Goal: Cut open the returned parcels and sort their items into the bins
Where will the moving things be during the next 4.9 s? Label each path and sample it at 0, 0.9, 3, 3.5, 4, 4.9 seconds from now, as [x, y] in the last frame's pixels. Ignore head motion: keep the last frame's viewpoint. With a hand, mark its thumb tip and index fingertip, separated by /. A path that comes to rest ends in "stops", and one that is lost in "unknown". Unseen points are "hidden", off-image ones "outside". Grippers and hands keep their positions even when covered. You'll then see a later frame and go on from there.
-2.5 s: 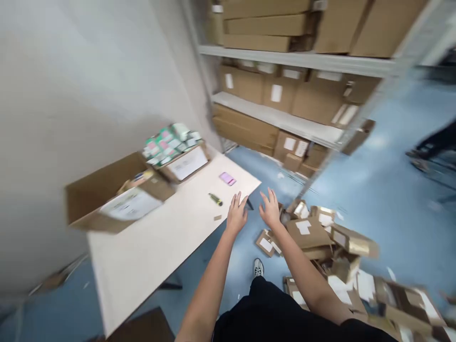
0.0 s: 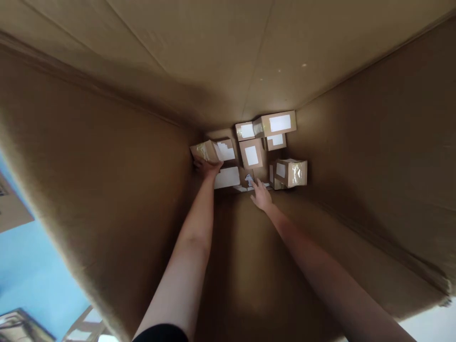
cardboard parcel with long white label: hidden hidden [226, 170] [228, 186] [225, 199] [221, 199]
left hand: [221, 164]/[195, 158] [221, 194]/[209, 185] [220, 174]/[210, 163] [214, 190]/[203, 182] [225, 201]/[210, 191] [291, 181]/[286, 172]

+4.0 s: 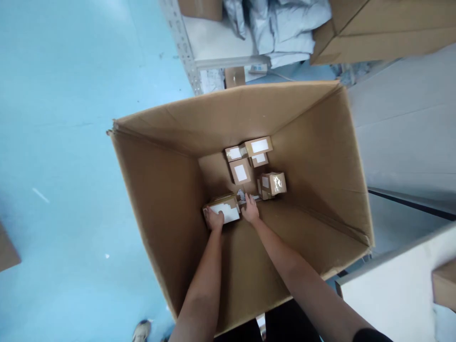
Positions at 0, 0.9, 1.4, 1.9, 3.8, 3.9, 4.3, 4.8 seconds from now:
cardboard parcel with shiny taped end: [274, 183] [273, 181] [247, 202] [222, 216] [218, 219] [218, 219] hidden hidden
flat cardboard parcel with large white label: hidden hidden [269, 186] [269, 186] [267, 189] [267, 188] [233, 217] [220, 232]
left hand: [222, 211]/[209, 204] [276, 189]/[271, 183] [240, 211]/[241, 208] [223, 225]/[217, 215] [261, 186]/[252, 183] [260, 186]/[251, 184] [219, 234]/[207, 225] [226, 254]/[214, 237]
right hand: [244, 208]/[246, 194] [278, 188]/[280, 181] [253, 211]/[253, 204] [239, 217]/[239, 203] [282, 190]/[279, 196] [282, 191]/[280, 197] [258, 219]/[258, 211] unknown

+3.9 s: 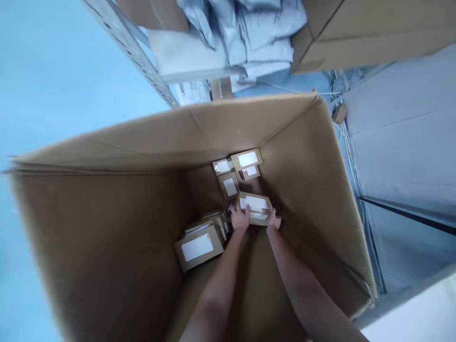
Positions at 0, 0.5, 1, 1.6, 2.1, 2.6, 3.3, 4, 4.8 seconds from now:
flat cardboard parcel with large white label: [255, 208] [210, 252] [197, 267] [185, 260] [185, 260] [185, 260] [185, 260] hidden hidden
long tan parcel with white label: [247, 159] [247, 159] [247, 159] [247, 159] [245, 157] [241, 161] [214, 197] [193, 275] [200, 294]
left hand: [247, 206]/[238, 203] [191, 275]/[179, 262] [203, 295]/[192, 271] [220, 206]/[209, 191] [240, 176]/[242, 166] [233, 175]/[233, 169] [190, 222]/[179, 206] [183, 288]/[176, 259] unknown
right hand: [273, 209]/[272, 215] [240, 250]/[242, 239] unknown

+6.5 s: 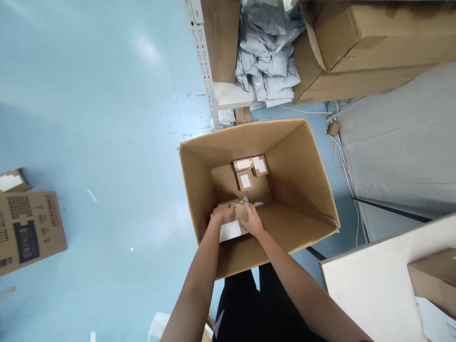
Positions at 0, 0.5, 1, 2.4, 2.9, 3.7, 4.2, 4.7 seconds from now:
brown taped parcel with small white label: [245, 181] [245, 181] [245, 181] [245, 183] [248, 182] [257, 176] [235, 221] [235, 242]
left hand: [235, 204]/[232, 208] [236, 197]/[232, 190] [247, 176]/[245, 167] unknown
right hand: [241, 220]/[245, 202] [244, 210]/[250, 193] [259, 181]/[265, 167] [250, 191]/[253, 189] unknown

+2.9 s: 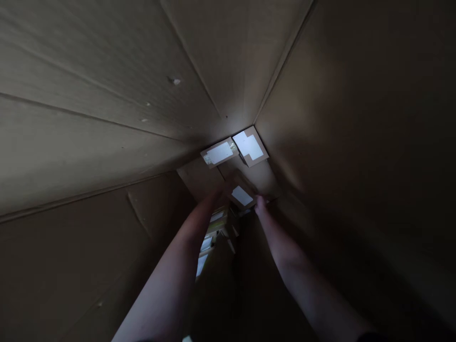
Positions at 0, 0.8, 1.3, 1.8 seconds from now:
brown taped parcel with small white label: [232, 190] [217, 234] outside outside

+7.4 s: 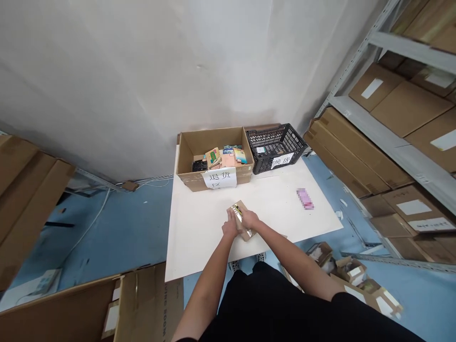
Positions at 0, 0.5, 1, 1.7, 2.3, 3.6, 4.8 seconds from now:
brown taped parcel with small white label: [242, 219] [244, 219] [244, 219] [233, 221] [233, 222] [235, 222] [238, 224]
yellow and black utility knife: [240, 215] [257, 235] [258, 226] [259, 213] [256, 220] [250, 210] [259, 216]
left hand: [242, 232]/[234, 210] [244, 231]/[236, 209] [244, 231]/[237, 212] [237, 230]/[238, 218] [237, 230]/[240, 218] [228, 232]/[227, 225] [239, 233]/[237, 220]
right hand: [242, 224]/[238, 210] [265, 246]/[257, 235] unknown

